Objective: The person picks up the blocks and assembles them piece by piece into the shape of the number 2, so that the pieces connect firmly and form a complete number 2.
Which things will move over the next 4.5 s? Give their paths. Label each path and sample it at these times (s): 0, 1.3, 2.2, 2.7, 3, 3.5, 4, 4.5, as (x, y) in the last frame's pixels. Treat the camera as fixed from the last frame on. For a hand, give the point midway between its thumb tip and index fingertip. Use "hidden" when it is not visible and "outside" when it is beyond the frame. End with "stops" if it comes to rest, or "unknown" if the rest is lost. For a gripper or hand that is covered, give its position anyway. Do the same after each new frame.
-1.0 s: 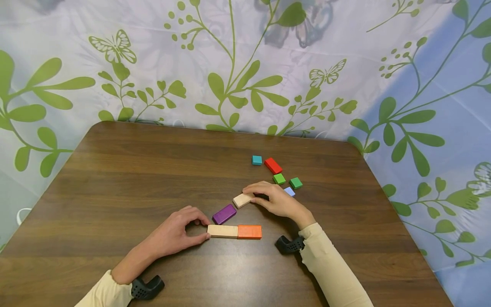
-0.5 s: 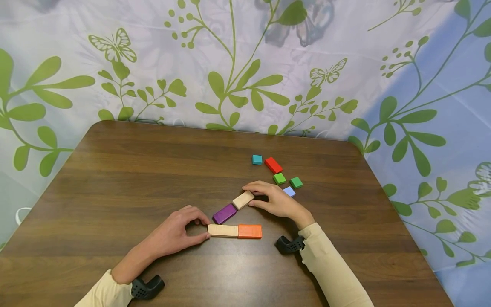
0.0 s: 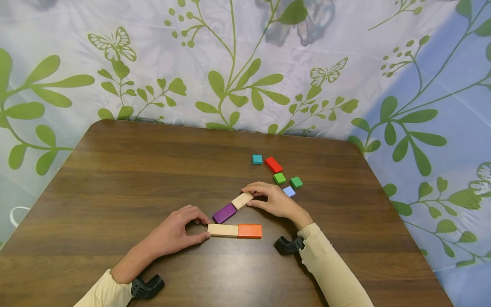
right hand: (248, 199) (248, 199) (247, 200) (247, 200) (249, 199) (254, 190) (269, 177) (278, 173)

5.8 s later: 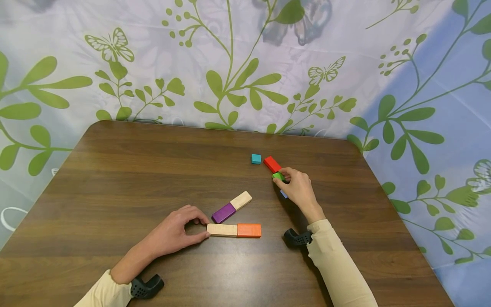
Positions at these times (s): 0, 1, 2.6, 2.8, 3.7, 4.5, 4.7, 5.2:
lime green square block: (278, 177) (276, 176) (256, 182) (254, 184) (253, 187) stops
right hand: (280, 176) (279, 176) (258, 183) (257, 185) (256, 188) stops

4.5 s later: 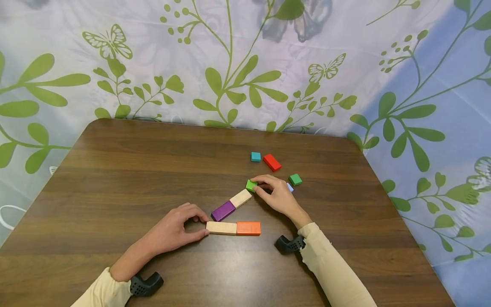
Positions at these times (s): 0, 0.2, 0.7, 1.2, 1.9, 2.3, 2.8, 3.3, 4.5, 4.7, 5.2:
right hand: (255, 186) (255, 186) (255, 187) (255, 187) (256, 187) (256, 186) (260, 186) (270, 180) (294, 170) (296, 171) (297, 173)

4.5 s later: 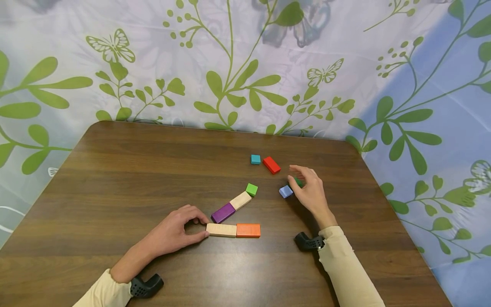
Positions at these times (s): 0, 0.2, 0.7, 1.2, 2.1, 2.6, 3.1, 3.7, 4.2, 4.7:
dark green square block: (298, 182) (298, 182) (298, 182) (295, 181) (295, 181) (294, 179) (292, 178) (286, 178) stops

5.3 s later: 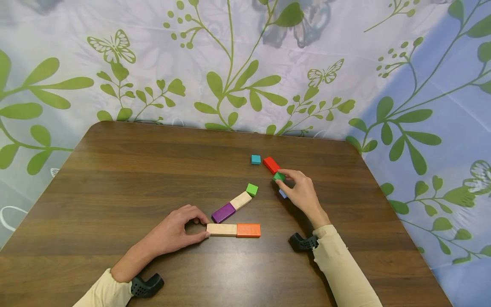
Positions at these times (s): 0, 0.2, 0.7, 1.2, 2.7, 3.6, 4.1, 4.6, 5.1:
dark green square block: (279, 177) (277, 177) (273, 178) (268, 178) (255, 179) stops
right hand: (281, 177) (279, 177) (275, 178) (269, 178) (257, 179) stops

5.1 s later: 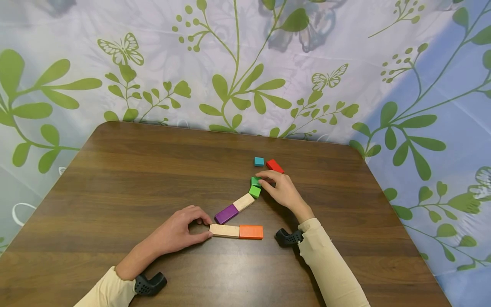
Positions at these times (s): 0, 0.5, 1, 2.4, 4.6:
right hand: (261, 180) (267, 177) (273, 177) (286, 186) (292, 195)

